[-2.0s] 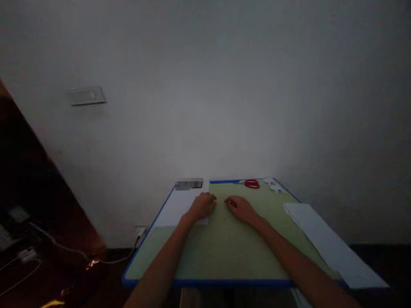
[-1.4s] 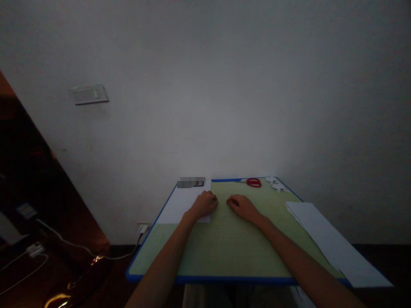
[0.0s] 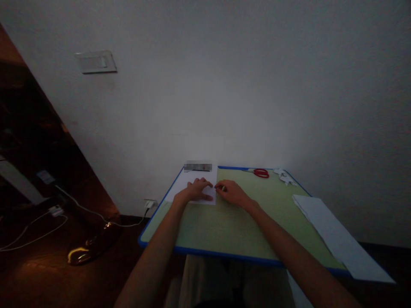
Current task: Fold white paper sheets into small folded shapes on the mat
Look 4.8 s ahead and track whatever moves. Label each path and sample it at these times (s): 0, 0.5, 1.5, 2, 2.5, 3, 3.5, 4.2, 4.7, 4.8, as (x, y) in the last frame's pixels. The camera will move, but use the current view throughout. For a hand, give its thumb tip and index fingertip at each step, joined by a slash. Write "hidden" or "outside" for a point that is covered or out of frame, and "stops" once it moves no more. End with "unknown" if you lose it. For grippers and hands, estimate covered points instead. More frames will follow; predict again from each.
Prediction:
white paper sheet: (193, 182) (193, 182) (200, 176) (198, 172) (191, 176) (187, 166) (189, 159) (217, 199) (229, 193) (233, 194)
left hand: (211, 201)/(214, 189) (214, 204)/(216, 188) (218, 177)/(215, 182) (204, 183)/(206, 183) (204, 189)/(205, 186) (207, 187)/(207, 184) (206, 183)/(206, 182) (209, 177)/(209, 175) (213, 171)/(213, 169) (214, 169)/(216, 169)
right hand: (218, 190)/(215, 189) (222, 190)/(218, 189) (213, 185)/(211, 189) (212, 183)/(211, 180) (194, 186)/(192, 187) (197, 158)/(196, 161) (202, 145)/(201, 147) (239, 192)/(241, 177) (243, 174)/(242, 171) (245, 173)/(243, 169)

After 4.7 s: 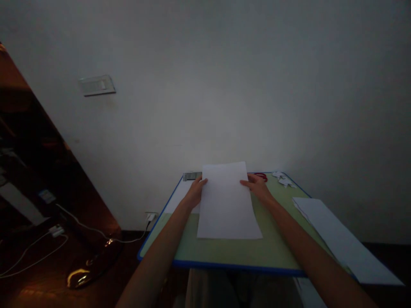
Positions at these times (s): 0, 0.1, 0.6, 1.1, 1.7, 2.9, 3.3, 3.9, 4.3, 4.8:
white paper sheet: (226, 200) (230, 201) (227, 208) (211, 170) (220, 135) (238, 161) (229, 171) (231, 162) (242, 161) (236, 152)
left hand: (210, 179)/(211, 177) (211, 177)/(213, 177) (209, 179)/(208, 178) (199, 153)/(193, 152) (212, 116)/(204, 114) (226, 129)/(232, 130) unknown
right hand: (240, 181)/(239, 177) (241, 179)/(240, 175) (234, 194)/(222, 190) (205, 188)/(212, 151) (227, 137)/(221, 137) (249, 124)/(244, 119) (256, 132)/(252, 134) (247, 133)/(247, 118) (266, 125)/(265, 124) (255, 128)/(251, 128)

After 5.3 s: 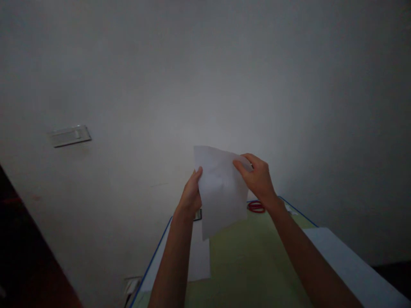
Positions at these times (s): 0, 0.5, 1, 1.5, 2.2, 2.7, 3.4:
white paper sheet: (222, 188) (224, 201) (223, 200) (215, 196) (200, 173) (226, 191) (227, 195)
left hand: (204, 168)/(210, 164) (203, 170)/(217, 170) (196, 168)/(208, 164) (200, 168)/(207, 167) (188, 161)/(191, 161) (204, 172)/(196, 157) (206, 166)/(197, 158)
right hand: (235, 162)/(234, 163) (236, 166)/(233, 164) (217, 184)/(207, 173) (205, 205)/(201, 184) (215, 182)/(209, 181) (230, 174)/(228, 177) (231, 176)/(225, 172)

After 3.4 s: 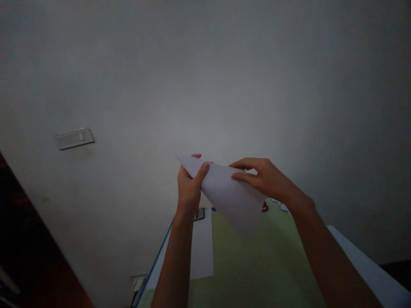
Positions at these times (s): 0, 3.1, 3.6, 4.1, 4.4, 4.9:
white paper sheet: (231, 192) (234, 193) (232, 192) (240, 193) (236, 194) (235, 195)
right hand: (234, 174)/(228, 169) (234, 178)/(231, 177) stops

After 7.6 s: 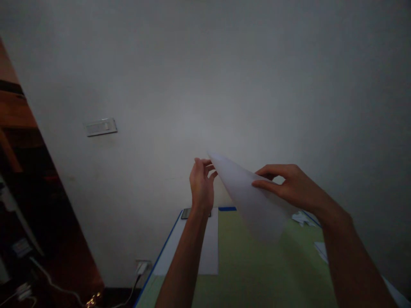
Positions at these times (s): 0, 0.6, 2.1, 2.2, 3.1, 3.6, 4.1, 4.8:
white paper sheet: (254, 198) (258, 201) (259, 206) (260, 208) (258, 203) (258, 203) (261, 208) (261, 209)
left hand: (198, 158)/(209, 163) (210, 158)/(210, 155) (205, 156)/(207, 157) (205, 156)/(206, 158) (202, 157)/(206, 156) (202, 156)/(206, 155) (200, 156)/(203, 156) (201, 157)/(202, 158)

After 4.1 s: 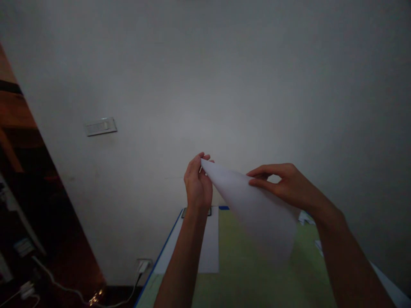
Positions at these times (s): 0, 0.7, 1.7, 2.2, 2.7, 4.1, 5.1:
white paper sheet: (259, 207) (259, 208) (261, 208) (261, 209) (263, 211) (265, 214) (265, 217)
left hand: (199, 156)/(202, 156) (200, 157)/(201, 158) (198, 158)/(197, 162) (198, 157)/(198, 161) (198, 157)/(199, 161) (200, 159)/(200, 160) (195, 163)/(197, 163)

